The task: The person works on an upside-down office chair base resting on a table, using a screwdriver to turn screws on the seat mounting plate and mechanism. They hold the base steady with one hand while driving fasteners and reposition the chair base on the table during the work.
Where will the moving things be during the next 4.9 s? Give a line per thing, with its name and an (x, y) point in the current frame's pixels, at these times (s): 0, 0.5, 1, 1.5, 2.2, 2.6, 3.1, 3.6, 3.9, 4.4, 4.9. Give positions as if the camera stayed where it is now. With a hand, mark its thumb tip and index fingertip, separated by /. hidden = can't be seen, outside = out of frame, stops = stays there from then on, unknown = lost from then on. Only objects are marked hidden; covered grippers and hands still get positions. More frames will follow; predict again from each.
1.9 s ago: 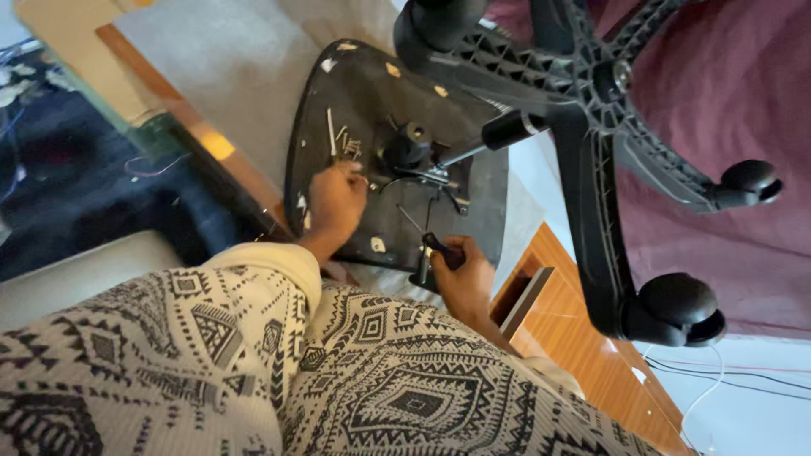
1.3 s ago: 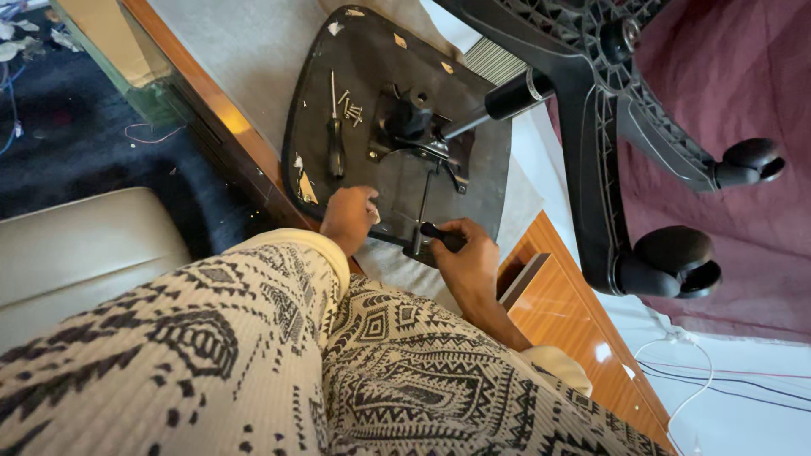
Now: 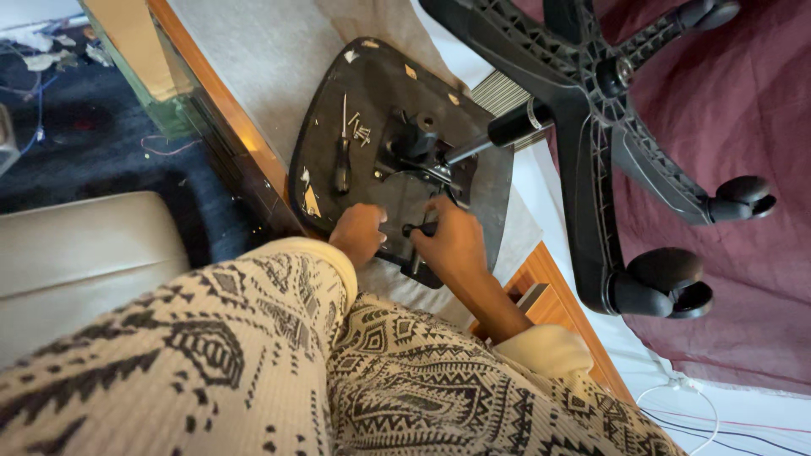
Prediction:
black-handled screwdriver: (418, 229) (410, 216) (414, 213) (414, 210) (405, 209) (414, 215) (418, 215) (404, 213) (409, 214) (415, 213) (421, 225)
left hand: (384, 236)/(384, 220) (378, 224)/(378, 228) (377, 229)/(377, 231) (375, 233)/(370, 233) (376, 230)/(382, 224) (375, 227)/(378, 228) (376, 224)/(377, 225) (375, 228)/(373, 236) (377, 226)/(377, 229) (382, 225)/(382, 229) (403, 234)/(397, 233)
right hand: (418, 232)/(431, 210) (411, 226)/(423, 197) (409, 220)/(425, 198) (416, 219)/(418, 196) (397, 204)/(422, 202) (413, 202)/(426, 179) (432, 184)/(447, 201) (412, 195)/(431, 180) (412, 216)/(423, 197) (435, 219)/(426, 198) (420, 216)/(440, 213)

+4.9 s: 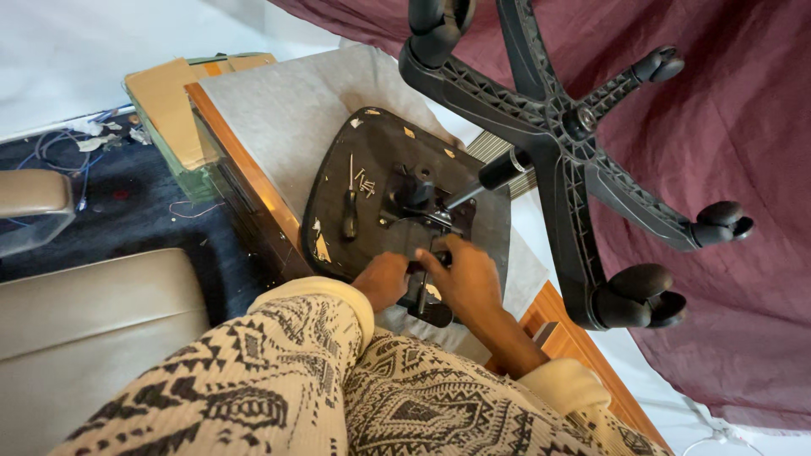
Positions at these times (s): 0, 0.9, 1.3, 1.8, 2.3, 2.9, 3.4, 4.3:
black-handled screwdriver: (423, 263) (421, 267) (423, 260) (414, 249) (416, 233) (417, 218) (419, 211) (430, 211)
left hand: (409, 274)/(403, 275) (415, 283)/(407, 284) (428, 273)/(410, 281) (415, 269)/(408, 272) (415, 255)/(430, 210) (418, 240)/(426, 193) (411, 240)/(430, 162) (429, 240)/(435, 193)
right hand: (419, 253)/(437, 250) (422, 274)/(422, 247) (428, 243)/(442, 246) (420, 250)/(421, 229) (407, 243)/(427, 247) (405, 227)/(420, 234) (408, 224)/(418, 217) (416, 219)/(428, 233)

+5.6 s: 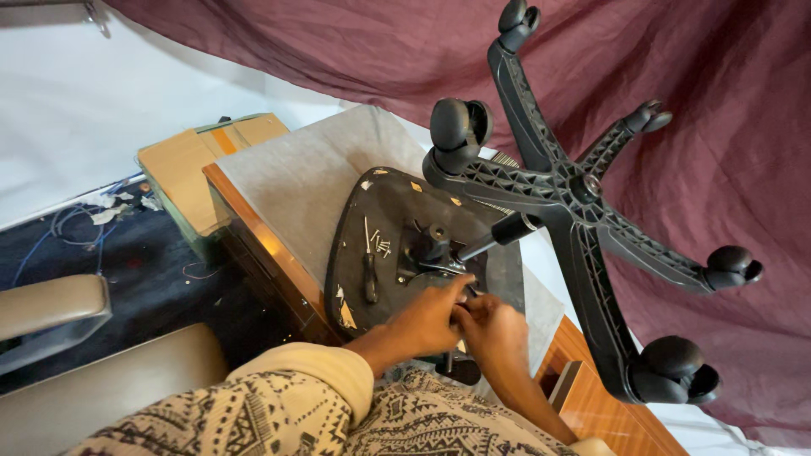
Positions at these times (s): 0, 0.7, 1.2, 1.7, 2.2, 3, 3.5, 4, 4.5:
black-handled screwdriver: (465, 298) (468, 293) (455, 302) (448, 297) (456, 307) (453, 311) (459, 302) (456, 304) (461, 312)
left hand: (457, 327)/(471, 280) (464, 318)/(474, 281) (450, 322)/(458, 259) (447, 312)/(453, 242) (455, 325)/(460, 264) (451, 328)/(458, 254) (460, 320)/(463, 262) (455, 322)/(462, 275) (462, 326)/(470, 281)
right hand: (457, 307)/(465, 306) (457, 304)/(466, 308) (450, 309)/(456, 300) (446, 306)/(448, 289) (448, 314)/(461, 316) (448, 316)/(457, 300) (454, 311)/(461, 312) stops

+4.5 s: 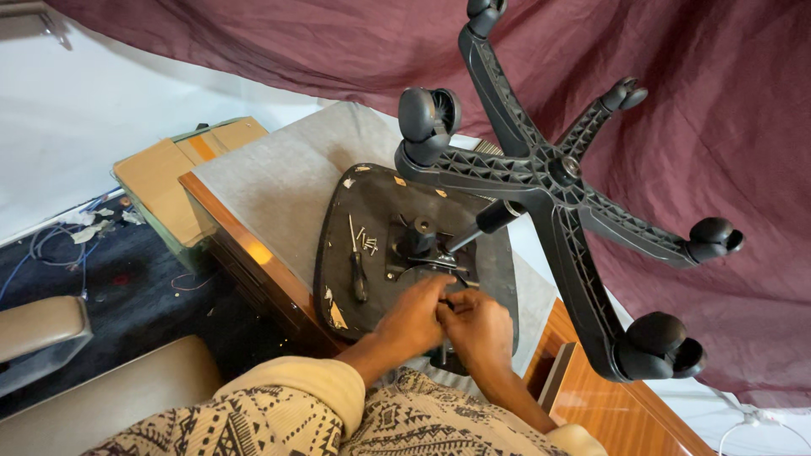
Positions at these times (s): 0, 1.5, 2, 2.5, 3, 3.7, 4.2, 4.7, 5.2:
left hand: (449, 316)/(454, 270) (444, 325)/(450, 268) (437, 312)/(448, 257) (441, 316)/(453, 262) (439, 317)/(452, 271) (440, 320)/(444, 263) (446, 323)/(449, 273) (442, 324)/(446, 273) (444, 325)/(441, 284)

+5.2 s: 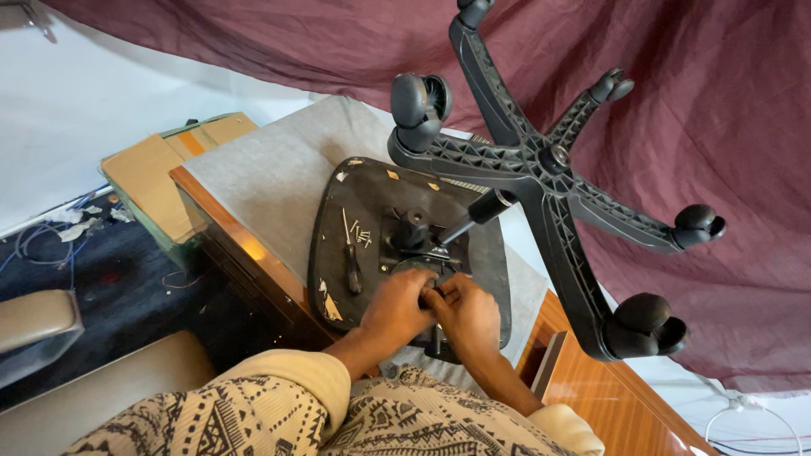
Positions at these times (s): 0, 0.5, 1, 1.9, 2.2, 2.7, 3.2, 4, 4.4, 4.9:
black-handled screwdriver: (430, 291) (433, 292) (428, 296) (442, 285) (437, 292) (435, 288) (437, 291) (436, 295) (434, 292) (394, 277)
left hand: (438, 309)/(435, 269) (430, 307)/(435, 251) (432, 305)/(432, 245) (446, 307)/(443, 268) (441, 301)/(442, 249) (439, 300)/(440, 267) (437, 302)/(442, 257) (437, 310)/(438, 289) (424, 311)/(442, 268) (409, 288)/(401, 262)
right hand: (427, 294)/(442, 296) (428, 292)/(436, 287) (428, 296)/(432, 284) (436, 294)/(444, 290) (433, 296)/(436, 284) (428, 297)/(437, 281) (435, 299)/(437, 282) (428, 303)/(435, 289) (420, 303)/(442, 308) (464, 327)/(470, 325)

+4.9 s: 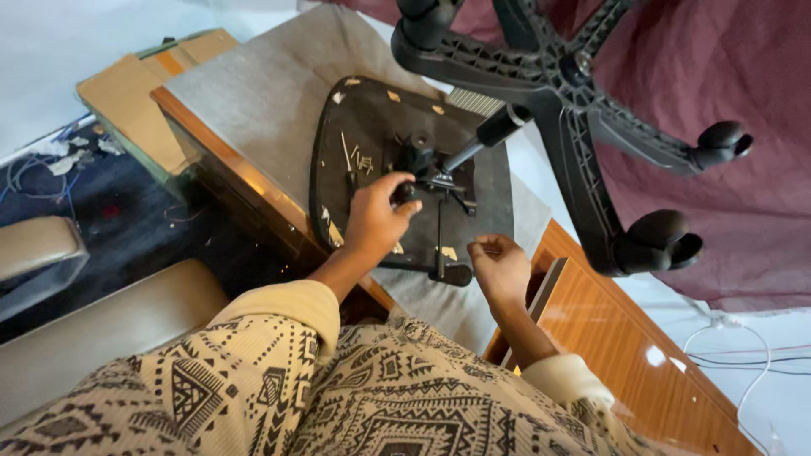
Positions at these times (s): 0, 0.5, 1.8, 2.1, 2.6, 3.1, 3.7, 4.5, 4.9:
black-handled screwdriver: (404, 194) (372, 199) (460, 234) (461, 234) (461, 233) (456, 209) (478, 196) (513, 249) (517, 275)
small silver screw: hidden hidden hidden hidden hidden hidden (370, 150) (481, 241) hidden
left hand: (419, 205)/(411, 179) (388, 208)/(374, 184) (361, 148)/(357, 144) (366, 143)/(365, 133) (373, 146)/(370, 142) (369, 142)/(369, 136) (371, 158)/(366, 154) (481, 245)/(479, 221) (538, 211)/(535, 227)
right hand: (473, 244)/(479, 243) (438, 276)/(448, 262) (442, 237)/(449, 254) (444, 236)/(449, 249) (446, 239)/(449, 246) (444, 214)/(446, 217) (462, 192)/(469, 189) (490, 241)/(490, 246) (490, 244)/(493, 249)

